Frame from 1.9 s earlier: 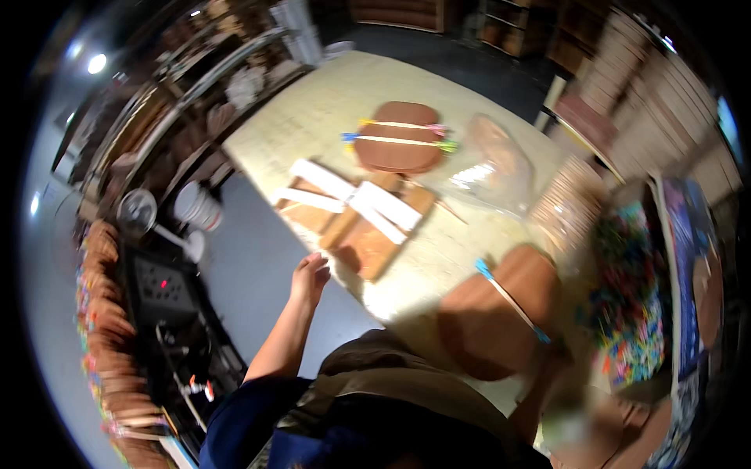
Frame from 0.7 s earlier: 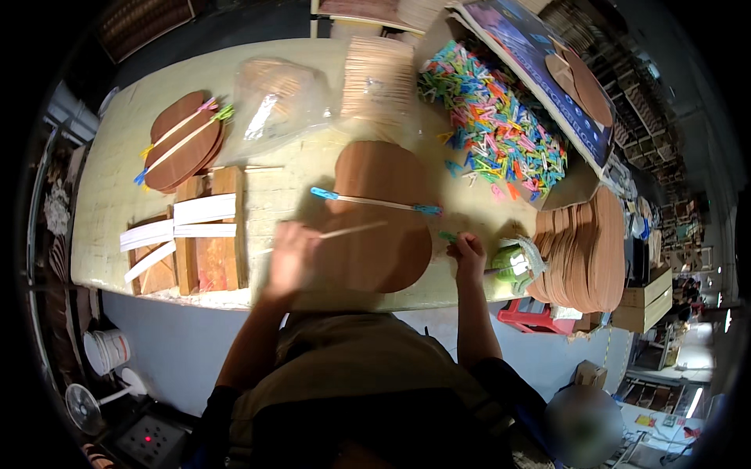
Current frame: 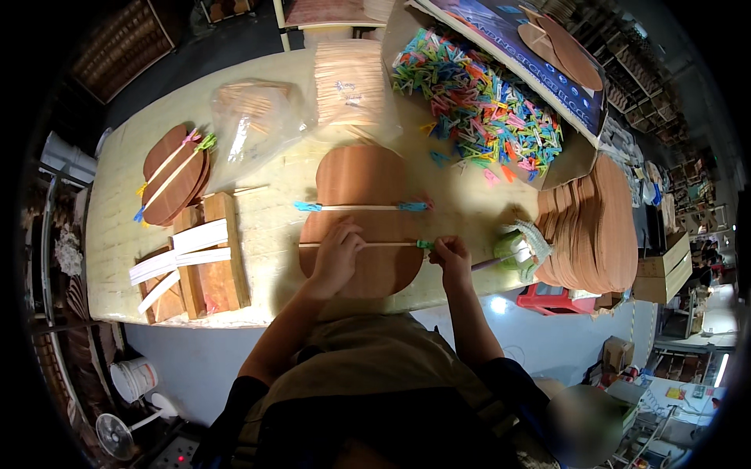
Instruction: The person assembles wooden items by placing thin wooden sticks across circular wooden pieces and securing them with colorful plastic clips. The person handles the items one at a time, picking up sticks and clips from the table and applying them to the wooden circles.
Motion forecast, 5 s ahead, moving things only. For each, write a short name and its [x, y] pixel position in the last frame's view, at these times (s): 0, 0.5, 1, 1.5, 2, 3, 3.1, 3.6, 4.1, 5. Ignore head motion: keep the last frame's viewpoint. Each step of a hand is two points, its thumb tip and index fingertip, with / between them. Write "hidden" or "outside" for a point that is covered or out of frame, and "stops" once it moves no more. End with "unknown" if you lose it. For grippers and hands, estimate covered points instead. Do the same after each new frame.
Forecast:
guitar-shaped wooden panel with blue-clipped brace: [361, 220] [361, 220] [361, 220] [361, 220] [358, 224] [166, 176] stops
guitar-shaped brown wooden panel: hidden hidden hidden hidden hidden [620, 227] [616, 225] [616, 221] [479, 201] [361, 212]
long thin wooden stick: [361, 244] [360, 245] [354, 245] [356, 245] [359, 245] [166, 183] stops
green plastic clip: [426, 245] [428, 245] [428, 246] [429, 246] [430, 246] [203, 146] stops
pink plastic clip: [428, 203] [366, 209] [290, 220] [300, 244] [297, 247] [136, 219] stops
left hand: [360, 244]/[359, 244] [360, 244]/[360, 244] [363, 242]/[367, 235] [369, 238]/[377, 229] [336, 284]/[336, 272] [263, 188]/[250, 170] [378, 220]/[385, 193] [569, 276]/[597, 255] [438, 230]/[431, 214] [300, 235]/[287, 228]
right hand: [438, 241]/[440, 243] [420, 197]/[426, 186] [294, 222]/[290, 218] [293, 244]/[290, 239] [448, 213]/[439, 203] [610, 273]/[608, 269] [631, 268]/[632, 267] [619, 253]/[626, 262] [522, 265]/[530, 256] [440, 170]/[455, 147]

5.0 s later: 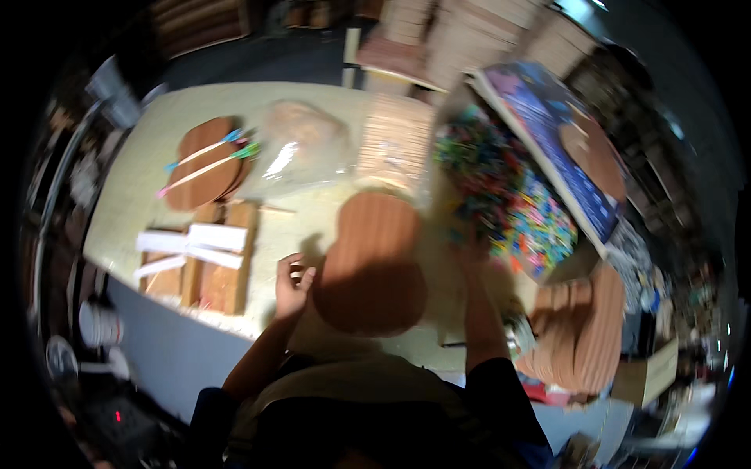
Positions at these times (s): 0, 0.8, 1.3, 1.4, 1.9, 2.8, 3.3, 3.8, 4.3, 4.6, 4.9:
long thin wooden stick: hidden hidden hidden hidden hidden hidden hidden hidden hidden [159, 280] [141, 247]
light blue plastic clip: hidden [459, 256] [433, 260] [430, 259] [421, 261] stops
white plastic clip: hidden hidden [472, 263] [472, 263] [472, 263] [359, 212] [328, 241] stops
left hand: [310, 269]/[300, 258] [199, 264]/[202, 264] [381, 252]/[380, 251] [383, 251]/[382, 251] [381, 254]/[381, 253] [385, 258]/[387, 254] [385, 254]/[391, 249] [380, 255]/[388, 248] [167, 277]/[168, 280] [166, 270]/[168, 271] [152, 262]/[153, 261]
right hand: [454, 245]/[474, 227] [459, 260]/[464, 250] [441, 262]/[443, 262] [438, 263]/[440, 264] [444, 264]/[444, 259] [362, 218]/[359, 203] [340, 230]/[333, 230] [458, 245]/[464, 237] [466, 265]/[464, 266] [457, 288]/[459, 289] [443, 295]/[446, 292]

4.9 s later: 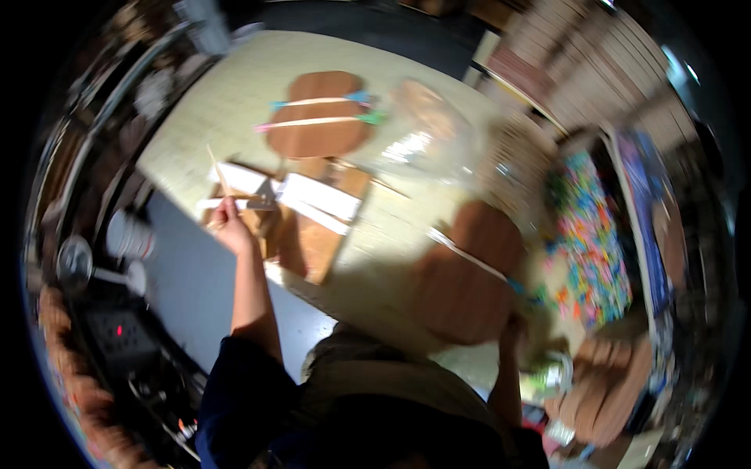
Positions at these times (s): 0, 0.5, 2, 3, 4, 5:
guitar-shaped brown wooden panel: [468, 273] [468, 273] [468, 273] [467, 274] [317, 112] [312, 110]
striped guitar-shaped wooden panel: hidden hidden hidden hidden [619, 386] [633, 403]
short thin wooden stick: [476, 260] [476, 260] hidden [478, 260] [315, 95] [312, 96]
long thin wooden stick: [221, 178] [464, 293] [455, 290] [466, 291] [311, 114] [313, 115]
light blue plastic clip: [516, 286] [516, 286] [516, 286] [518, 287] [353, 92] [352, 89]
dark blue plastic clip: hidden [506, 321] hidden [514, 318] [361, 108] [369, 107]
lime green plastic clip: hidden hidden [446, 253] [412, 270] [261, 128] hidden
left hand: [229, 199]/[231, 198] [462, 290]/[465, 290] [463, 293]/[471, 289] [419, 303]/[415, 291] [289, 159]/[276, 145] [595, 409]/[620, 390]
right hand: [508, 318]/[510, 316] [518, 324]/[514, 320] [427, 237]/[424, 234] [634, 401]/[634, 396] [589, 444]/[591, 445] [634, 456]/[639, 454]

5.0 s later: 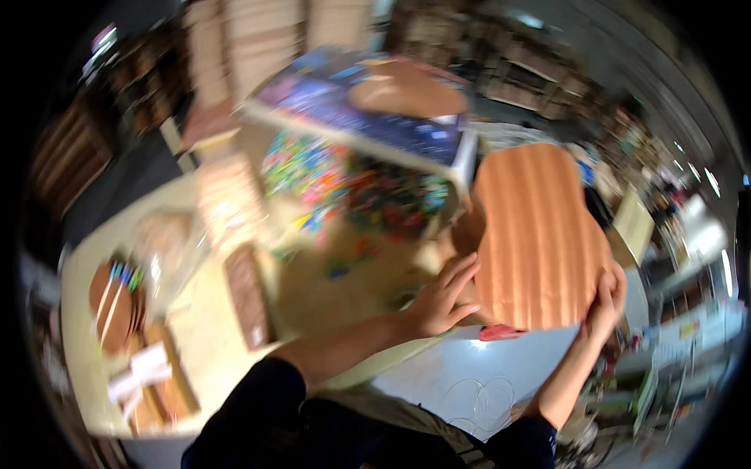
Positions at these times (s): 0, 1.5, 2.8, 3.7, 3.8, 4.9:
striped guitar-shaped wooden panel: [540, 238] [256, 323] stops
dark blue plastic clip: [338, 271] hidden [298, 296] hidden hidden [285, 298]
green plastic clip: hidden [330, 274] [330, 274] [220, 309] [220, 314] hidden
left hand: [475, 305]/[479, 263] [160, 380]/[161, 380] [259, 309]/[256, 309] [260, 306]/[259, 304] [262, 307]/[260, 305] [217, 324]/[208, 312]
right hand: [603, 274]/[608, 264] [334, 300]/[334, 298] [317, 290]/[317, 288] [217, 300]/[217, 299] [214, 307]/[214, 307] [345, 261]/[347, 260]

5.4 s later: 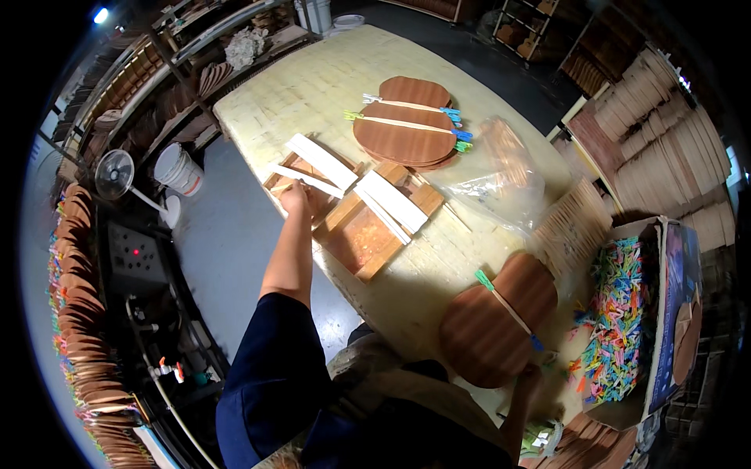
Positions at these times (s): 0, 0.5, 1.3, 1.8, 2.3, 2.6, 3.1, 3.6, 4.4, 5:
striped guitar-shaped wooden panel: [499, 320] [499, 320] [499, 320] [499, 320] [499, 320] [499, 320] [499, 320] [495, 315] [408, 115] [411, 119]
guitar-shaped reddish wooden panel: hidden hidden hidden hidden hidden hidden hidden [593, 468] [592, 468] [566, 383]
short thin wooden stick: [510, 311] [510, 311] [510, 311] [510, 311] [510, 311] [510, 311] [510, 311] [507, 309] [407, 100] [411, 104]
long thin wooden stick: [284, 188] [372, 160] [500, 340] [499, 340] [495, 337] [486, 330] [496, 339] [488, 335] [403, 119] [409, 126]
dark blue plastic clip: [536, 344] [536, 344] [536, 344] [536, 344] [536, 344] [536, 344] [536, 342] [536, 341] [450, 106] [453, 110]
green plastic clip: [483, 279] [483, 279] [483, 279] [483, 279] [483, 279] [483, 279] [483, 279] [478, 275] [373, 99] [369, 99]
green plastic clip: hidden hidden [522, 383] [525, 370] [525, 370] [525, 370] [525, 370] [520, 371] [453, 124] [462, 133]
green plastic clip: hidden hidden [550, 358] [550, 358] [505, 315] [465, 280] [455, 291] [448, 289] [354, 115] [355, 119]
left hand: [299, 182]/[300, 187] [354, 191]/[355, 194] [489, 333]/[491, 334] [490, 335]/[491, 335] [491, 335]/[493, 334] [495, 335]/[504, 330] [488, 333]/[498, 329] [436, 339]/[438, 328] [394, 143]/[363, 127] [510, 361]/[523, 348]
right hand: [524, 372]/[525, 366] [509, 377]/[514, 369] [519, 379]/[519, 377] [539, 363]/[538, 367] [539, 308]/[546, 308] [459, 265]/[458, 263] [536, 311]/[548, 293] outside outside [553, 455]/[558, 451]

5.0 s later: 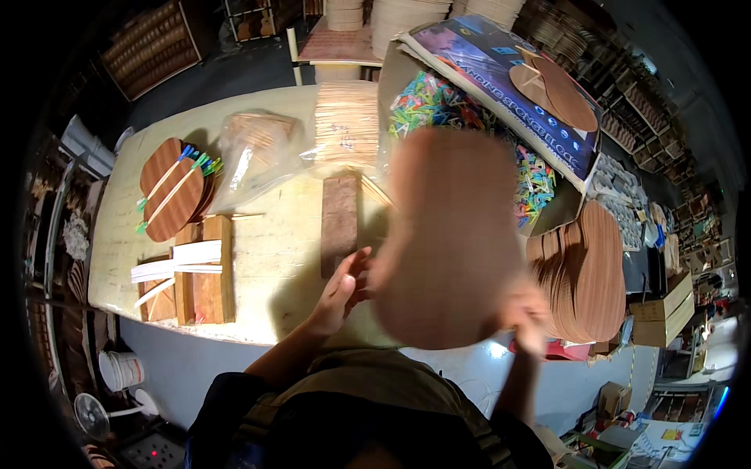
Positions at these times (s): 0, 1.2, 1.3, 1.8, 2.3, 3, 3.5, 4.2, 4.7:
guitar-shaped reddish wooden panel: [448, 240] hidden hidden [335, 251] [340, 250] stops
short thin wooden stick: hidden hidden hidden hidden hidden hidden [196, 270] [342, 231] [341, 232]
left hand: [354, 278]/[360, 256] [417, 270]/[417, 271] [413, 266]/[414, 267] [295, 248]/[305, 243] [304, 253]/[307, 249] [198, 276]/[202, 277] [195, 275]/[197, 277] [345, 230]/[344, 230] [345, 232]/[344, 230]
right hand: [519, 304]/[522, 297] [386, 231]/[391, 228] [389, 233]/[394, 229] [384, 275]/[390, 267] [407, 275]/[411, 267] [417, 274]/[419, 267] [412, 280]/[414, 275] [408, 231]/[405, 230] [432, 205]/[428, 195]

